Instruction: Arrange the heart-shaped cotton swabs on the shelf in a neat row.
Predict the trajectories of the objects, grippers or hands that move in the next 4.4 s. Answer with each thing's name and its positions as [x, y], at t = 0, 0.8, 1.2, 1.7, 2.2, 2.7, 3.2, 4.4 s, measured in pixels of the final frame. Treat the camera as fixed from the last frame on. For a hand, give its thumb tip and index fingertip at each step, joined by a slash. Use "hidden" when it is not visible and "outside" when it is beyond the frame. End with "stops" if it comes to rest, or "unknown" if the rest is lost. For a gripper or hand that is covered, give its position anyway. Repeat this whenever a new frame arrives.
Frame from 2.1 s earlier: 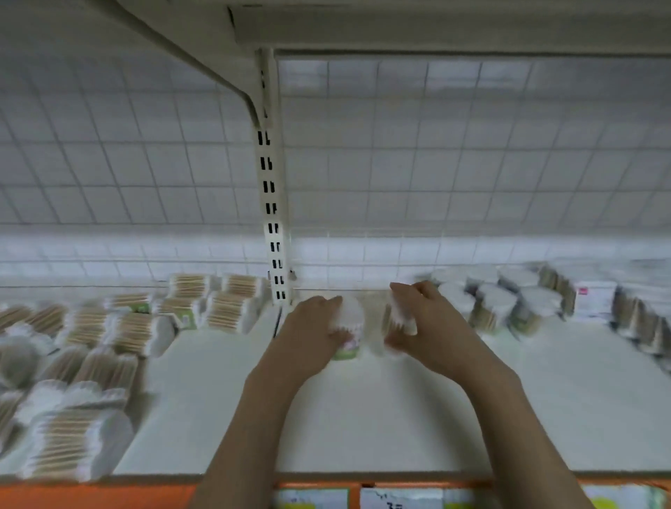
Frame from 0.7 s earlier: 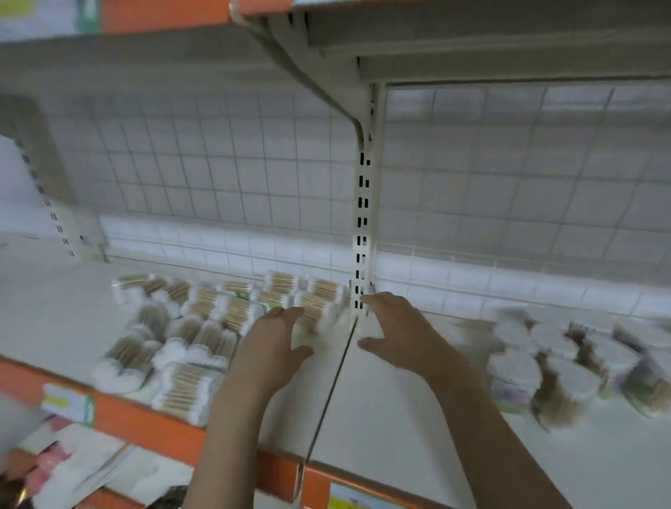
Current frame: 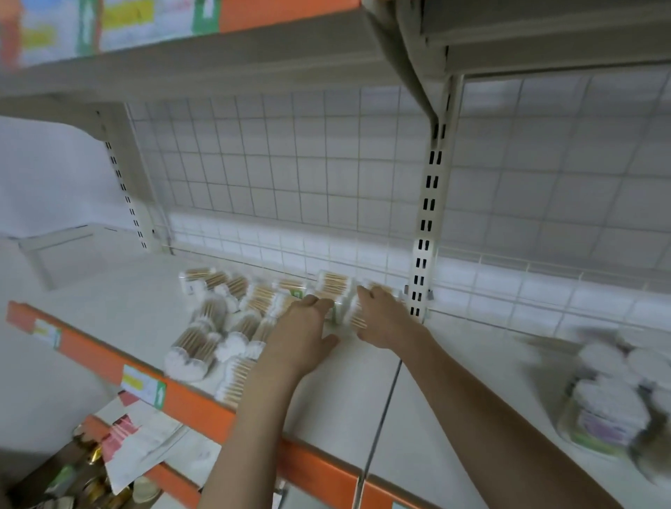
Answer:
heart-shaped cotton swab box: [328, 309] [348, 304] [394, 330] [430, 379] [444, 380] [451, 387] [463, 388] [506, 385]
heart-shaped cotton swab box: [359, 310] [441, 340] [481, 348] [509, 400] [522, 422] [511, 410] [531, 417] [561, 397]
left hand: [338, 334]/[334, 305] [337, 312]/[344, 303] [406, 332]/[403, 328] [453, 360]/[425, 352] [459, 343]/[444, 330] [449, 373]/[444, 346] [463, 379]/[456, 347] [291, 369]/[257, 317]
right hand: [357, 328]/[358, 285] [434, 353]/[445, 290] [463, 363]/[487, 296] [487, 415]/[510, 343] [497, 438]/[528, 376] [484, 416]/[513, 367] [535, 423]/[524, 361] [321, 343]/[318, 305]

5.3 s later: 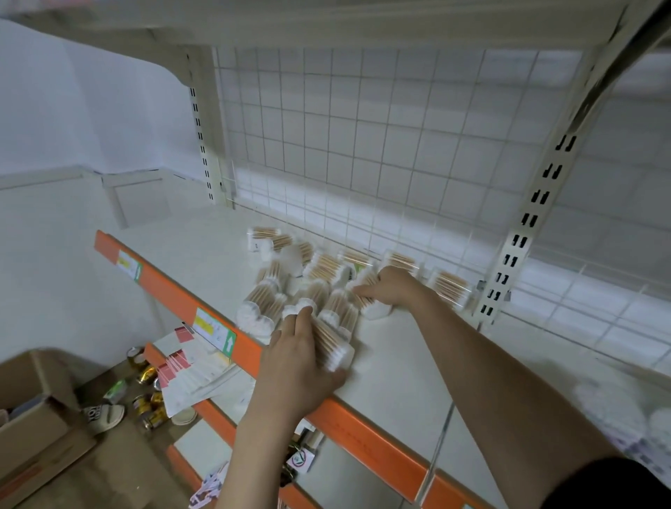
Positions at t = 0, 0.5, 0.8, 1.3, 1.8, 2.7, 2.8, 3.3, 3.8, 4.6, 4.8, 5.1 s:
heart-shaped cotton swab box: [328, 344] [390, 331] [482, 355] [637, 477] [642, 449] [617, 375] stops
heart-shaped cotton swab box: [369, 295] [466, 294] [611, 368] outside outside outside outside stops
heart-shaped cotton swab box: [401, 264] [401, 264] [401, 264] [401, 264] [401, 264] [401, 264] [401, 264] [401, 264] [402, 270] [409, 268] [436, 289] [583, 396]
heart-shaped cotton swab box: [450, 289] [450, 289] [450, 289] [450, 289] [450, 289] [450, 289] [450, 289] [450, 289] [439, 282] [469, 305] [520, 335] outside
left hand: [350, 362]/[313, 296] [396, 359]/[402, 284] [521, 376]/[517, 332] outside/[668, 434] [658, 484]/[644, 395] [629, 399]/[624, 361] [615, 397]/[621, 370] [471, 336]/[468, 308] [388, 277]/[396, 243] [404, 280]/[415, 248] [437, 308]/[440, 260] [628, 455]/[620, 348]
right hand: [350, 287]/[376, 287] [454, 292]/[473, 265] [584, 372]/[638, 321] outside outside [647, 412]/outside [650, 415]/outside [525, 354]/[533, 342] [431, 304]/[447, 258] [461, 316]/[486, 289] [502, 344]/[545, 316] [642, 436]/outside

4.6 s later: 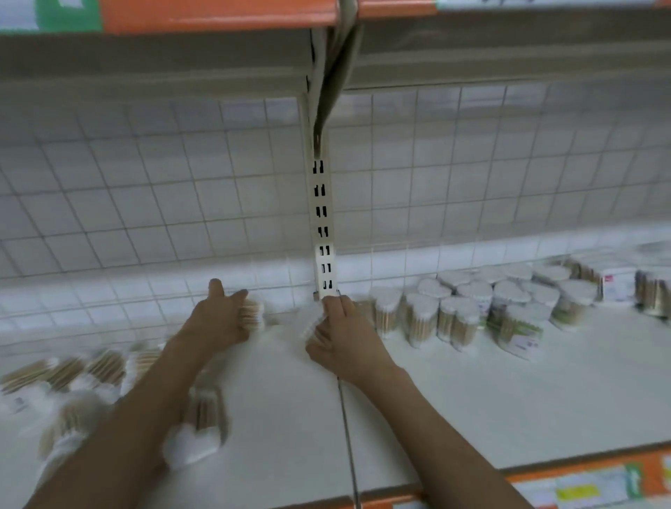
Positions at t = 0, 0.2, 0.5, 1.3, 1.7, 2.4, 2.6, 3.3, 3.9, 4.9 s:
heart-shaped cotton swab box: [522, 330] [522, 330] [522, 330] [522, 330] [522, 330] [532, 318] [536, 324] [523, 325] [532, 321] [532, 321]
heart-shaped cotton swab box: [459, 321] [459, 321] [459, 321] [459, 321] [459, 321] [459, 321] [458, 311] [477, 329] [486, 323] [486, 323]
heart-shaped cotton swab box: [250, 316] [282, 325] [416, 352] [594, 332] [581, 321] [585, 325] [584, 322] [571, 323] stops
heart-shaped cotton swab box: [316, 324] [360, 328] [460, 338] [613, 326] [593, 322] [606, 317] [598, 300] [611, 317] stops
left hand: [249, 332]/[245, 294] [291, 344]/[273, 297] [454, 378]/[416, 303] [619, 383]/[591, 340] [597, 360]/[570, 327] [562, 362]/[545, 319] [521, 356]/[503, 318] [492, 366]/[496, 331] [424, 357]/[410, 318] [156, 462]/[163, 404]
right hand: [314, 338]/[321, 303] [353, 345]/[368, 304] [452, 354]/[476, 300] [621, 344]/[637, 310] [603, 332]/[620, 293] [619, 324]/[638, 291] [597, 319]/[610, 287] [551, 351]/[525, 330] [466, 302]/[454, 288] [190, 472]/[193, 389]

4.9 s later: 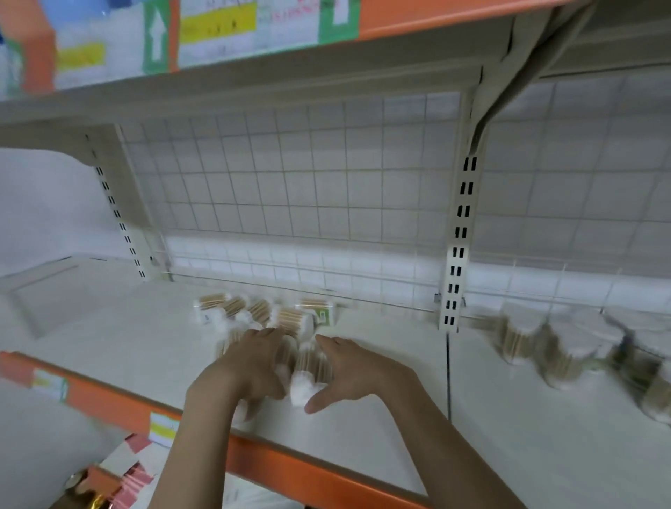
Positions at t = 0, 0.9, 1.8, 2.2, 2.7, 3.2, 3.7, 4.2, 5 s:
heart-shaped cotton swab box: [518, 334] [518, 334] [518, 334] [518, 334] [518, 334] [518, 334] [522, 329] [503, 336] [531, 313]
heart-shaped cotton swab box: [598, 331] [598, 331] [598, 331] [598, 331] [598, 331] [598, 331] [601, 334] [574, 331] [587, 320]
heart-shaped cotton swab box: [567, 355] [567, 355] [567, 355] [567, 355] [567, 355] [567, 355] [567, 355] [550, 343] [568, 356]
heart-shaped cotton swab box: [281, 360] [446, 391] [591, 431] [641, 442] outside outside outside stops
heart-shaped cotton swab box: [309, 374] [524, 389] outside outside outside outside outside stops
left hand: [283, 392]/[293, 350] [486, 430]/[430, 324] [606, 464]/[594, 383] outside/[628, 377] outside outside [553, 338]/[540, 295] [519, 336]/[524, 308] [587, 354]/[582, 325]
right hand: [304, 410]/[315, 346] [524, 436]/[530, 359] outside outside outside outside [624, 355]/[611, 310] [572, 338]/[560, 308] [621, 314]/[608, 285]

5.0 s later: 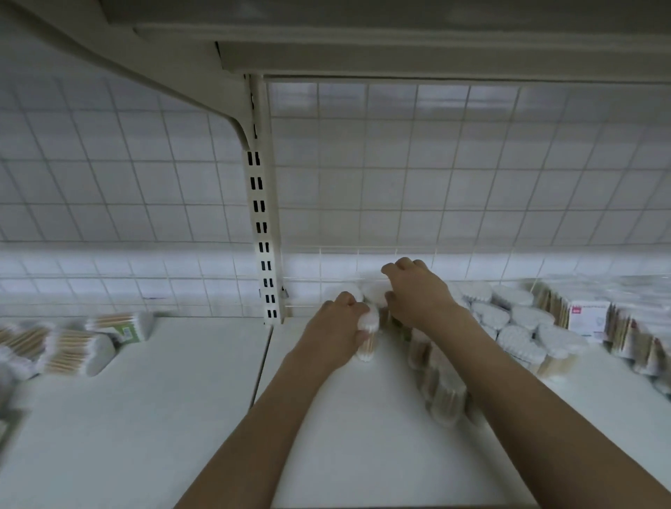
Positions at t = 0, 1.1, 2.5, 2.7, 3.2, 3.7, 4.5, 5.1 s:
heart-shaped cotton swab box: [366, 330] [382, 316] stops
heart-shaped cotton swab box: hidden hidden [39, 373] [104, 360] [274, 325] [347, 327] [350, 322] [350, 322]
heart-shaped cotton swab box: [75, 353] [75, 353] [145, 360] [200, 351] [345, 354] [380, 371] [382, 357] [389, 351]
left hand: [367, 327]/[367, 303] [52, 399]/[31, 359] [68, 388]/[17, 363] [138, 372]/[92, 343] [297, 345]/[266, 289] [364, 348]/[341, 301] [320, 353]/[305, 308] [213, 369]/[193, 323]
right hand: [390, 289]/[385, 265] [116, 373]/[124, 337] [139, 384]/[147, 329] [183, 375]/[196, 310] [325, 368]/[350, 311] [365, 384]/[385, 330] [380, 395]/[388, 358] [269, 353]/[289, 317]

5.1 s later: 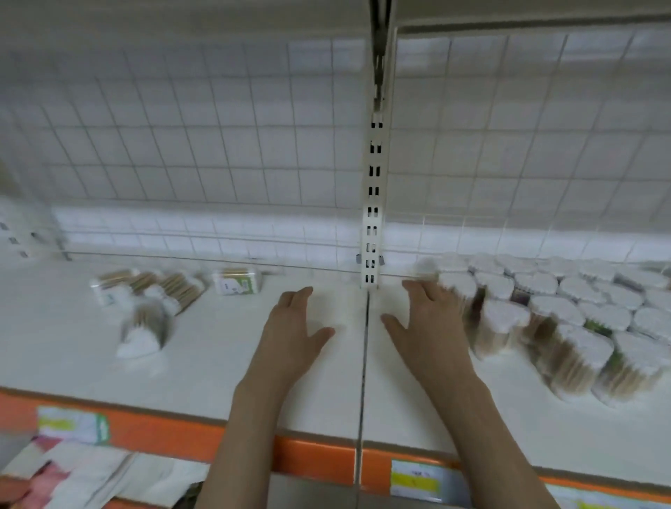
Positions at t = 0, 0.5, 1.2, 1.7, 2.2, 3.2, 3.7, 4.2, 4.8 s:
heart-shaped cotton swab box: [142, 330] [142, 330] [130, 318] [121, 310] [299, 304] [454, 319] stops
heart-shaped cotton swab box: [237, 280] [235, 282] [235, 292] [251, 303] [358, 294] [519, 357] [524, 353] [542, 341] [515, 355]
left hand: [332, 320]/[311, 278] [197, 318]/[173, 284] [151, 309]/[120, 295] [165, 303]/[150, 301] [314, 311]/[287, 288] [463, 331]/[443, 292] [447, 331]/[434, 289] [427, 343]/[398, 301] [274, 325]/[267, 294]
right hand: [385, 310]/[402, 278] [237, 295]/[249, 260] [228, 299]/[232, 273] [241, 315]/[250, 293] [349, 312]/[367, 300] [513, 370]/[527, 321] [516, 380]/[534, 333] [516, 355]/[521, 326] [324, 340]/[331, 319]

